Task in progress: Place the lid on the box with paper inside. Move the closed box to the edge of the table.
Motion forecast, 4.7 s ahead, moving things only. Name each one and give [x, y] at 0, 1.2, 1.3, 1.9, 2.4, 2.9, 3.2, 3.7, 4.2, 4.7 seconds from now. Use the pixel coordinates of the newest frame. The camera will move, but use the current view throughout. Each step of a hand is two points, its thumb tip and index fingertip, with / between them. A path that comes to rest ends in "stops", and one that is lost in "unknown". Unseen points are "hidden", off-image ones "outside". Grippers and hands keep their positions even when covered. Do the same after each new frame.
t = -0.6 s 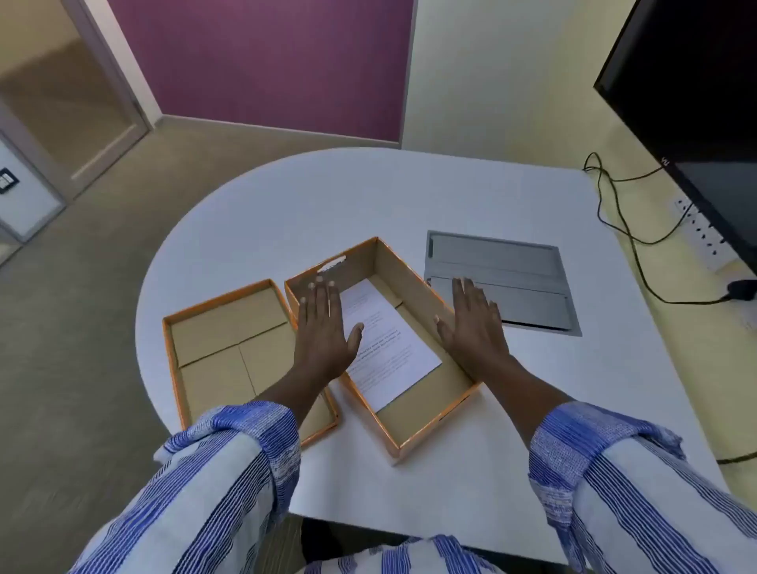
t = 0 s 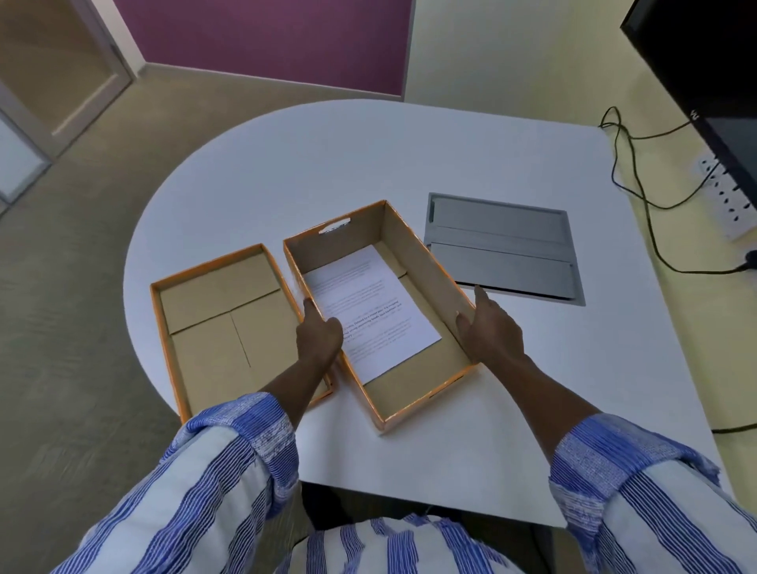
orange cardboard box with paper inside: [381, 312] [416, 354] stops
glossy orange box lid: [234, 337] [234, 337] [232, 330] [273, 230] [394, 132] [441, 168] [449, 259] [430, 341] [427, 362] [423, 362]
left hand: [328, 323]/[312, 300] [331, 345]/[312, 352] [325, 354]/[315, 355] [306, 244]/[295, 255] [390, 162]/[376, 183] [348, 197]/[360, 216] [361, 282]/[358, 283] [354, 370]/[337, 360] [369, 430]/[338, 392] [370, 451]/[339, 411]
right hand: [460, 314]/[479, 290] [392, 356]/[406, 327] [390, 376]/[403, 345] [382, 366]/[400, 348] [395, 228]/[377, 256] [487, 225]/[472, 249] [505, 290]/[505, 304] [468, 372]/[495, 370] [454, 452]/[489, 393] [447, 466]/[490, 397]

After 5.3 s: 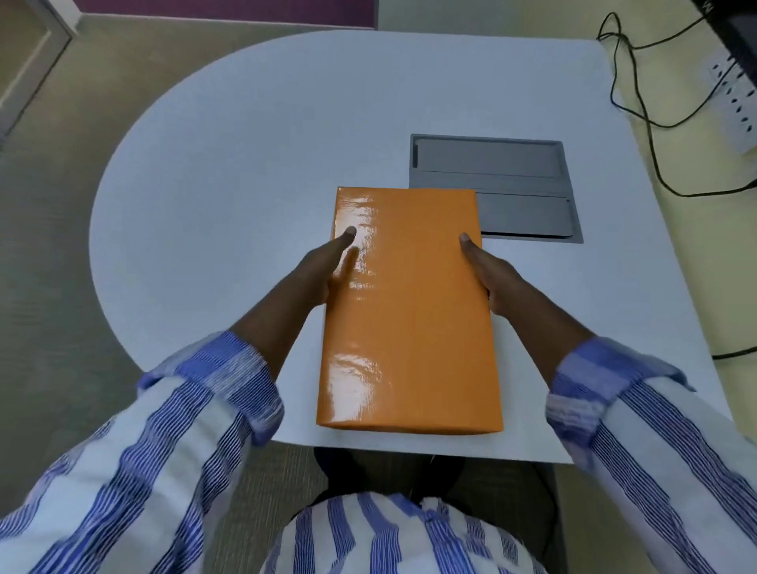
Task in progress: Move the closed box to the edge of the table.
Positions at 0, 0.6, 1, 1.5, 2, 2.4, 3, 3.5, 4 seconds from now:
orange cardboard box with paper inside: [409, 317] [412, 315] [412, 318] [494, 307] [576, 319] [602, 324] [613, 326] [641, 330] [688, 341]
glossy orange box lid: [409, 302] [412, 303] [413, 307] [498, 296] [583, 309] [611, 315] [623, 316] [653, 320] [710, 332]
left hand: [359, 226]/[341, 251] [361, 235]/[344, 253] [347, 259]/[367, 274] [424, 243]/[438, 256] [516, 255]/[516, 268] [552, 260]/[546, 274] [527, 258]/[535, 278] [567, 261]/[587, 277] [623, 272]/[625, 296]
right hand: [455, 234]/[456, 262] [456, 229]/[457, 258] [471, 264]/[459, 288] [564, 249]/[547, 274] [663, 263]/[632, 291] [692, 268]/[662, 300] [589, 280]/[615, 243] [610, 292]/[633, 254] [668, 306]/[692, 266]

